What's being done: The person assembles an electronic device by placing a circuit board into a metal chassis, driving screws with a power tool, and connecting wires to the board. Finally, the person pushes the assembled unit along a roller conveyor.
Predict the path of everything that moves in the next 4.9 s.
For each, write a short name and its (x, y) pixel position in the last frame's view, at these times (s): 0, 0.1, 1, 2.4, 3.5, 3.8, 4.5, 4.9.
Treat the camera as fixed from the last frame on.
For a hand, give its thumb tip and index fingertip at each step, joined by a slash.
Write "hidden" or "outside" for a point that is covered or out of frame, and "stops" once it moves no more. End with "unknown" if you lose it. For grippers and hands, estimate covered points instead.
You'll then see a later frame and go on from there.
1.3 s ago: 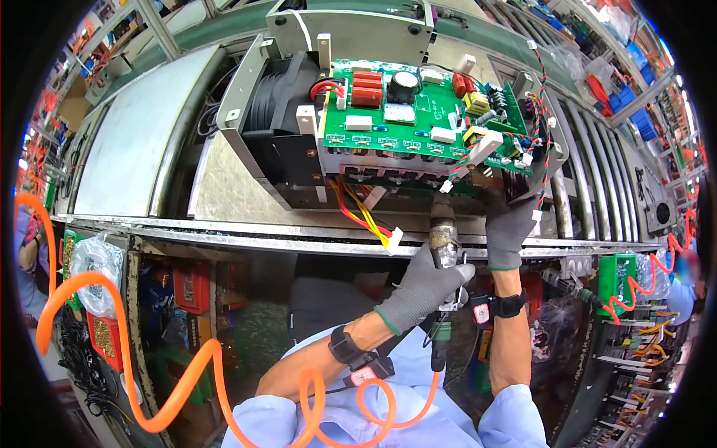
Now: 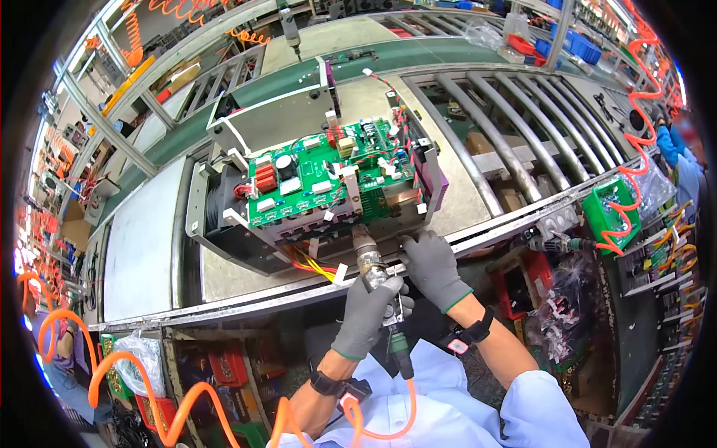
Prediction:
pneumatic screwdriver with orange hose: (381, 293) (374, 296) (369, 305) (374, 297) (412, 257) (393, 263) stops
left hand: (398, 281)/(395, 279) (391, 287)/(388, 285) (385, 308)/(385, 303) (391, 300)/(390, 296) (408, 228)/(416, 232) (398, 226)/(405, 232) stops
right hand: (404, 255)/(406, 242) (406, 251)/(408, 237) (423, 225)/(420, 229) (424, 214)/(425, 226) (418, 218)/(427, 197) (420, 219)/(428, 199) (418, 220)/(427, 195) (423, 219)/(426, 192)

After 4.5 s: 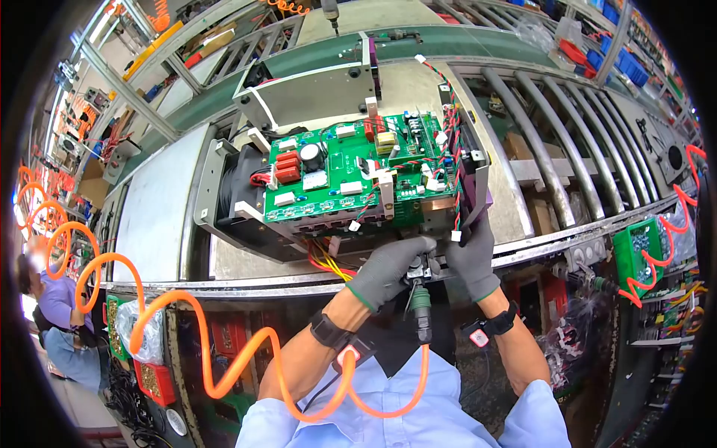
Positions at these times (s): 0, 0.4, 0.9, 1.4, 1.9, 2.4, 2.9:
pneumatic screwdriver with orange hose: (420, 280) (416, 283) (299, 380) (200, 330) (163, 304) (156, 304) (156, 304)
metal chassis with green circuit board: (345, 181) (347, 179) (362, 170) (344, 177) (344, 177) (347, 179) (422, 171)
beige work pallet: (350, 177) (350, 177) (350, 177) (350, 177) (350, 177) (353, 168) (397, 168)
white work pallet: (155, 211) (155, 211) (155, 211) (155, 211) (155, 211) (157, 211) (174, 206)
left hand: (429, 240)/(435, 245) (429, 241)/(437, 245) (312, 365)/(329, 371) (188, 319)/(195, 322) (166, 305)/(176, 294) (185, 245)/(176, 252) (221, 248)/(204, 252)
right hand: (449, 230)/(463, 205) (454, 230)/(462, 202) (460, 229)/(480, 201) (297, 317)/(277, 296) (220, 286)/(214, 268) (215, 288)/(213, 268) (244, 289)/(248, 268)

